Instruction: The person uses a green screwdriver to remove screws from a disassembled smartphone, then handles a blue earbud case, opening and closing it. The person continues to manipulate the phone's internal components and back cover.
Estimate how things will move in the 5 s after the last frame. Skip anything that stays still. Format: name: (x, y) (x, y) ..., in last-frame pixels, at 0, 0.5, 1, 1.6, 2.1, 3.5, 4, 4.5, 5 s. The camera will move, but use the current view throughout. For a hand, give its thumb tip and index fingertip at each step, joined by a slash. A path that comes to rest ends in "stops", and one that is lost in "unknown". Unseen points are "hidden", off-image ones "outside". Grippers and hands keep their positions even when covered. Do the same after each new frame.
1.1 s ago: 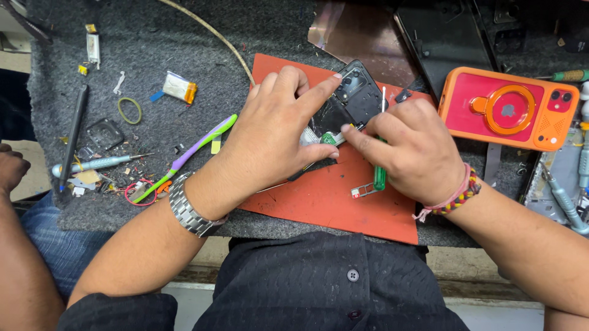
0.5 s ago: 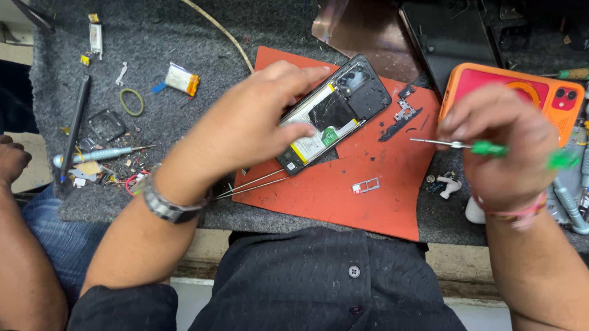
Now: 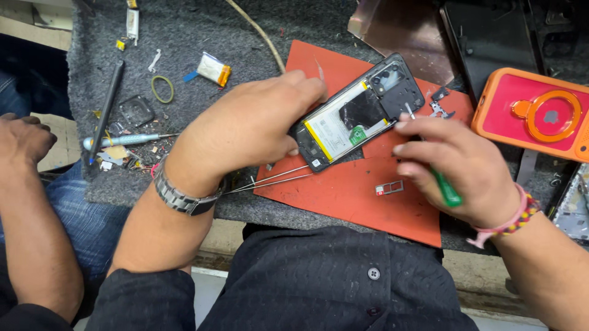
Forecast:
green-handled screwdriver: (434, 167) (497, 145) (541, 193) (504, 175) stops
disassembled black smartphone: (355, 113) (377, 102) (386, 96) (394, 98) (385, 113) (368, 123) stops
red iPhone in orange case: (543, 115) (543, 115) (543, 115) (543, 115) (572, 86) outside stops
silver-blue precision screwdriver: outside outside outside outside outside (468, 187) (519, 117) (443, 54) (465, 57)
left hand: (293, 143)/(313, 104) (314, 138)/(331, 88) (311, 72)/(307, 31) (360, 158)/(384, 80) (341, 155)/(381, 92) (328, 149)/(373, 111) (340, 116)/(348, 60) (341, 99)/(346, 54) (350, 98)/(353, 46)
right hand: (404, 165)/(408, 150) (523, 153)/(493, 143) (514, 193)/(535, 182) (535, 176)/(580, 126) (566, 130)/outside (481, 203)/(476, 183) (511, 147)/(490, 99) (426, 60)/(427, 47) (446, 64)/(450, 48)

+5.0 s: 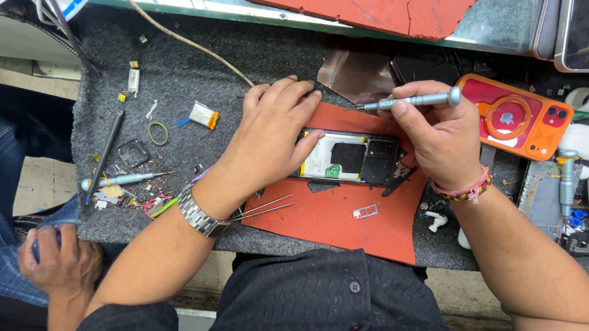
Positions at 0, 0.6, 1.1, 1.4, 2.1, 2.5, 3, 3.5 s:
silver-blue precision screwdriver: (410, 101) (395, 100) (415, 104) (417, 107) (422, 107) (429, 127) (416, 133) (362, 161)
left hand: (321, 136)/(320, 94) (328, 137)/(329, 117) (29, 71)/(101, 13) outside/(40, 16) (32, 68)/(114, 13) (43, 66)/(128, 15) outside/(43, 22) outside/(14, 18)
right hand: (397, 106)/(399, 93) (387, 106)/(388, 94) (415, 103)/(406, 94) (433, 100)/(413, 97) (434, 102)/(419, 92) (441, 102)/(421, 97) (402, 144)/(388, 125) (352, 195)/(353, 131)

